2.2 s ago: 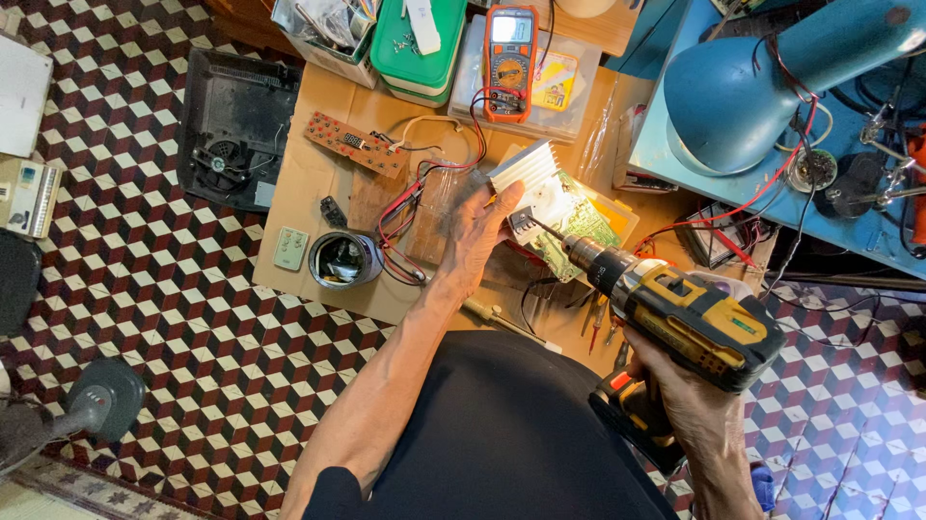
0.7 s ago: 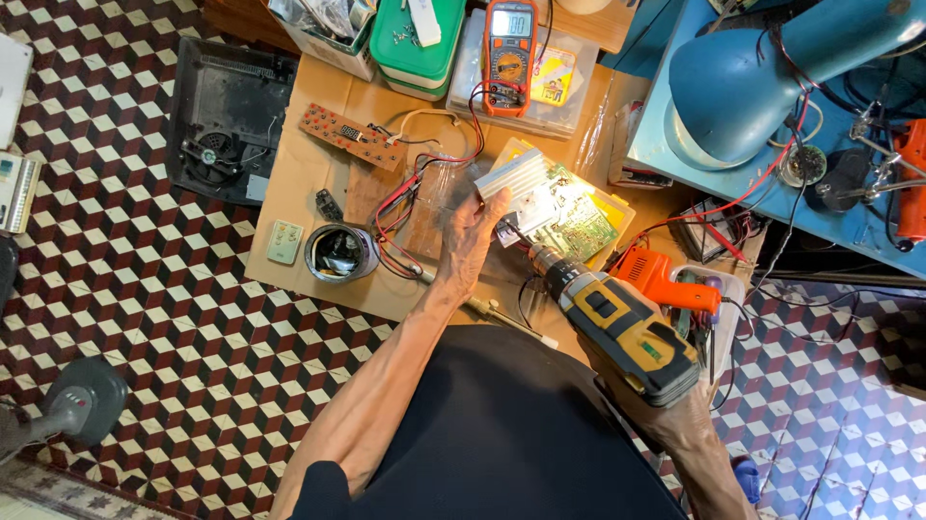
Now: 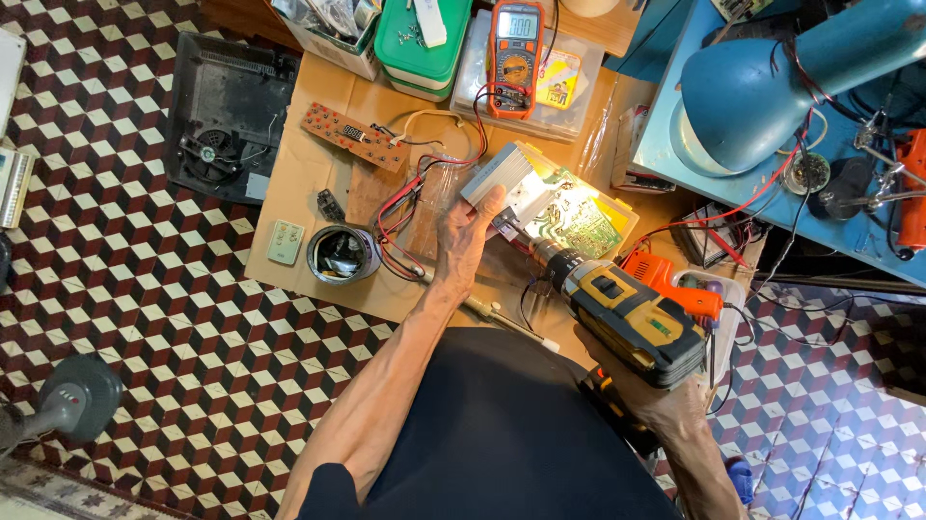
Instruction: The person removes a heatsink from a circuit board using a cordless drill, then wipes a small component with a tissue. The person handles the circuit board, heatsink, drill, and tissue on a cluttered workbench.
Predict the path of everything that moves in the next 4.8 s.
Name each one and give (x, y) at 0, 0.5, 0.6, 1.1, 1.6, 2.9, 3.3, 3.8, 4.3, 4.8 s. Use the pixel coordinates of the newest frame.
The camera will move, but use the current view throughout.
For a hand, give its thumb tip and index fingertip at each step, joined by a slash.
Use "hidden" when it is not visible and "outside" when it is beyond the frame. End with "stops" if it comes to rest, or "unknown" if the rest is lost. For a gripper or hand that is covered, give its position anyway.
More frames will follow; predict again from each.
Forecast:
yellow and black cordless drill: (625, 318) (583, 294) (567, 289) (511, 265) (486, 269) (568, 322) (455, 175) (436, 192) (422, 177) (422, 177)
finned aluminium heatsink: (506, 186) (472, 184) (467, 184) (445, 179) (440, 187) (368, 133) (234, 172) (285, 211) (410, 173) (448, 169)
small black electronic component: (506, 224) (475, 219) (469, 219) (447, 209) (441, 212) (380, 157) (261, 190) (307, 230) (419, 199) (452, 201)
left hand: (496, 195)/(498, 185) (457, 192)/(467, 188) (451, 190)/(460, 187) (426, 176)/(441, 180) (422, 179)/(433, 179) (342, 140)/(359, 138) (211, 190)/(237, 181) (264, 229)/(284, 220) (393, 184)/(403, 184) (434, 184)/(441, 184)
right hand: (585, 339)/(594, 317) (546, 318)/(554, 292) (536, 315)/(545, 287) (483, 293)/(493, 271) (457, 295)/(471, 279) (537, 338)/(528, 338) (436, 191)/(433, 190) (426, 205)/(424, 209) (452, 206)/(457, 200) (446, 195)/(459, 195)

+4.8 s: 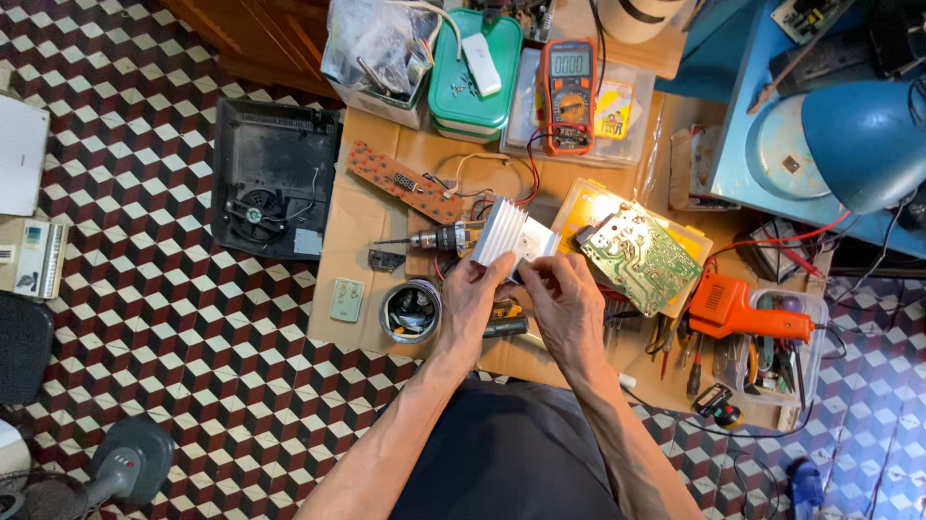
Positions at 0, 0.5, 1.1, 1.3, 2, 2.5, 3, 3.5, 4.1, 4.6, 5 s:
finned aluminium heatsink: (515, 238) (512, 238) (570, 240) (579, 241) (584, 243) (596, 257) (596, 261) (591, 263) (470, 242) (477, 219) (556, 248)
small black electronic component: (521, 272) (520, 271) (562, 275) (568, 276) (579, 286) (581, 291) (583, 291) (580, 290) (498, 267) (506, 255) (557, 279)
left hand: (505, 257)/(505, 251) (507, 258)/(508, 250) (555, 262)/(549, 255) (563, 266)/(554, 259) (569, 252)/(565, 261) (558, 270)/(569, 273) (557, 278)/(565, 277) (554, 279)/(561, 277) (464, 272)/(476, 267) (473, 255)/(481, 251) (525, 271)/(532, 265)
right hand: (522, 273)/(534, 270) (527, 278)/(529, 267) (565, 278)/(576, 277) (573, 280)/(581, 280) (585, 284)/(592, 284) (589, 293)/(591, 285) (590, 297)/(592, 289) (590, 293)/(593, 283) (517, 145)/(518, 139) (520, 256)/(522, 229) (554, 297)/(563, 270)

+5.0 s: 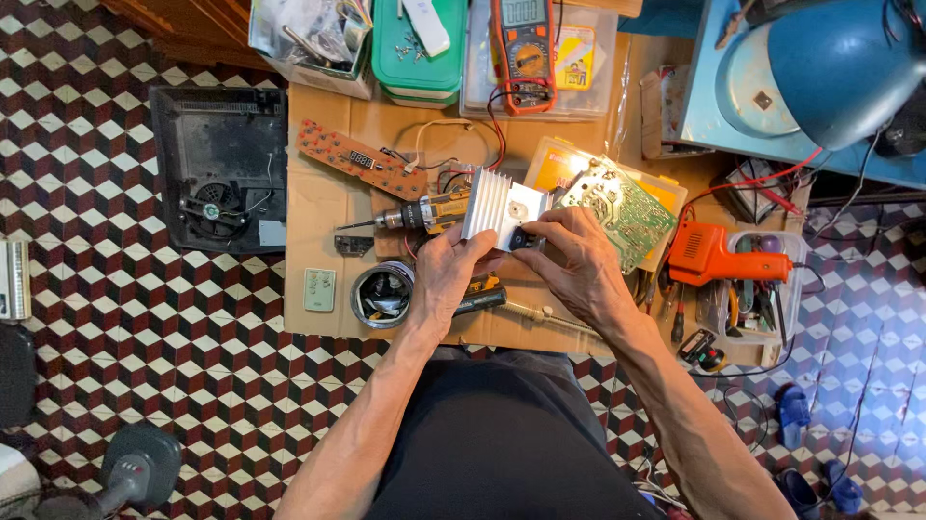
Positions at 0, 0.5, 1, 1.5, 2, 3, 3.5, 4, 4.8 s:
finned aluminium heatsink: (505, 209) (551, 227) (555, 229) (528, 220) (399, 156) (424, 147) stops
small black electronic component: (524, 238) (563, 263) (578, 256) (610, 242) (605, 250) (600, 283) (590, 300) (600, 251) (757, 274)
left hand: (489, 234)/(498, 226) (538, 252)/(539, 248) (537, 242)/(541, 239) (504, 234)/(510, 229) (397, 185)/(383, 174) (568, 293)/(589, 264) (575, 306)/(594, 288) (585, 254)/(597, 241) (752, 280)/(748, 262)
right hand: (523, 258)/(529, 228) (559, 283)/(570, 253) (581, 276)/(582, 251) (632, 249)/(611, 249) (630, 259)/(609, 260) (623, 291)/(599, 289) (613, 301)/(590, 299) (647, 321)/(605, 314) (846, 314)/(807, 305)

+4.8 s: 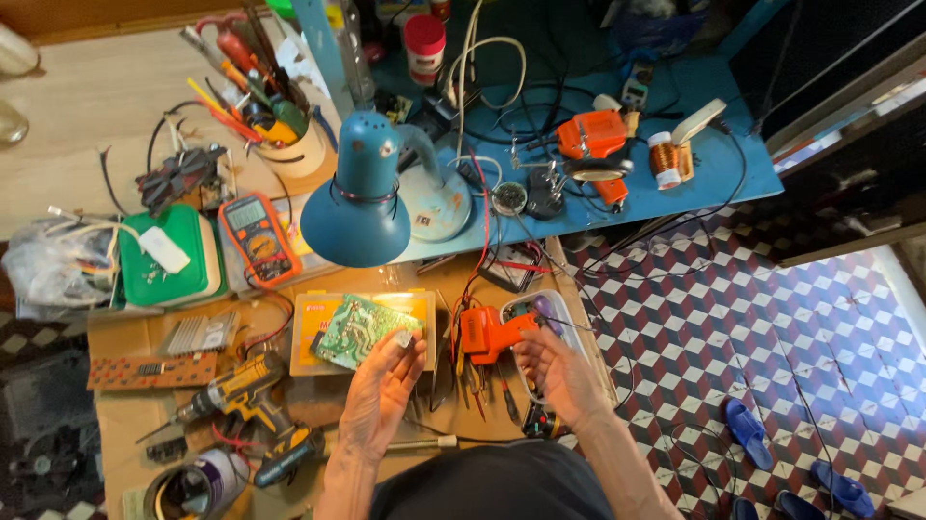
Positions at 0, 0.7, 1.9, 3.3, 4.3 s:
small black electronic component: (404, 339) (337, 356) (109, 459) (179, 386) (259, 381)
left hand: (389, 348)/(402, 332) (321, 371)/(339, 353) (91, 475)/(117, 447) (152, 402)/(189, 389) (232, 379)/(269, 367)
right hand: (547, 333)/(526, 336) (490, 316)/(475, 321) (90, 352)/(109, 341) (256, 373)/(265, 369) (348, 123)/(342, 130)

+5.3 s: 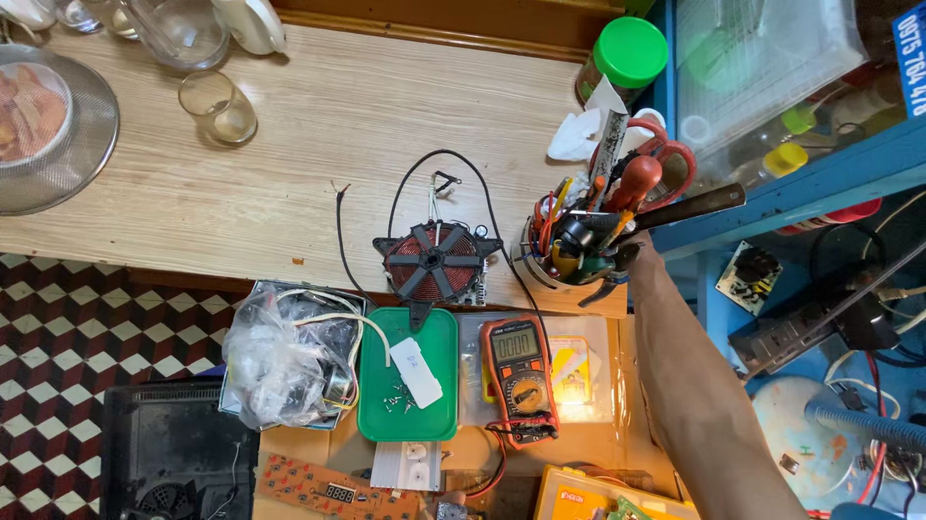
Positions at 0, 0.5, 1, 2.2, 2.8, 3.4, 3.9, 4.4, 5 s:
small black electronic component: (447, 511) (464, 512) outside hidden outside outside outside outside outside
white tissue: (582, 133) (622, 272) outside outside outside outside outside outside outside
right hand: (618, 188)/(605, 184) (620, 301)/(614, 296) outside outside outside outside outside outside outside

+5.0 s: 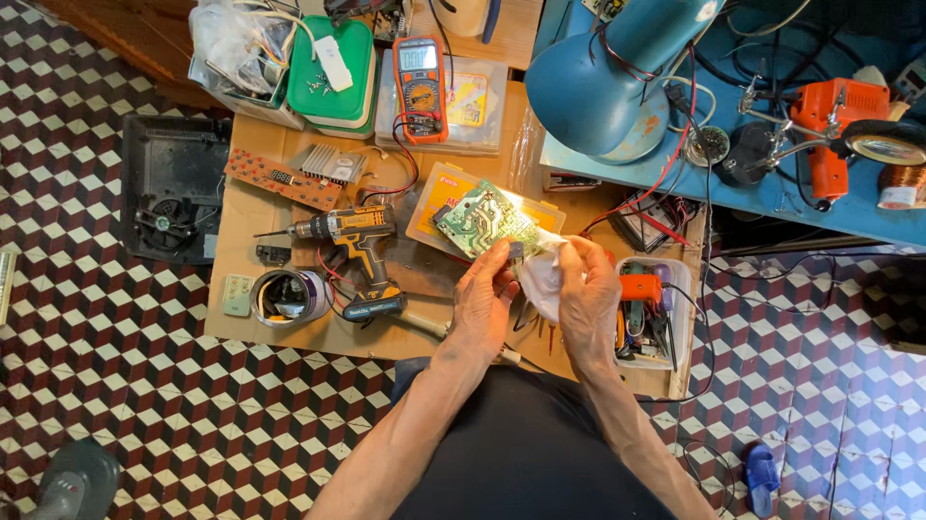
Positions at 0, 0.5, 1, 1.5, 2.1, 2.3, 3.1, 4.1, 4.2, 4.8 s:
white tissue: (543, 274) (532, 271) (549, 286) (519, 255) (519, 247) (516, 253) (533, 299) (529, 297) (529, 294) (519, 306)
left hand: (499, 250)/(504, 242) (507, 259)/(511, 251) (514, 263)/(514, 255) (507, 258)/(504, 249) (502, 256)/(501, 243) (503, 257)/(501, 247) (518, 255)/(519, 244) (518, 264)/(514, 255) (519, 263)/(513, 254) (520, 268)/(511, 262)
right hand: (568, 247)/(558, 245) (531, 257)/(528, 247) (558, 253)/(552, 250) (522, 271)/(528, 260) (520, 262)/(525, 243) (517, 266)/(523, 253) (540, 251)/(539, 252) (536, 252)/(535, 244) (537, 253)/(536, 245) (526, 255)/(527, 257)

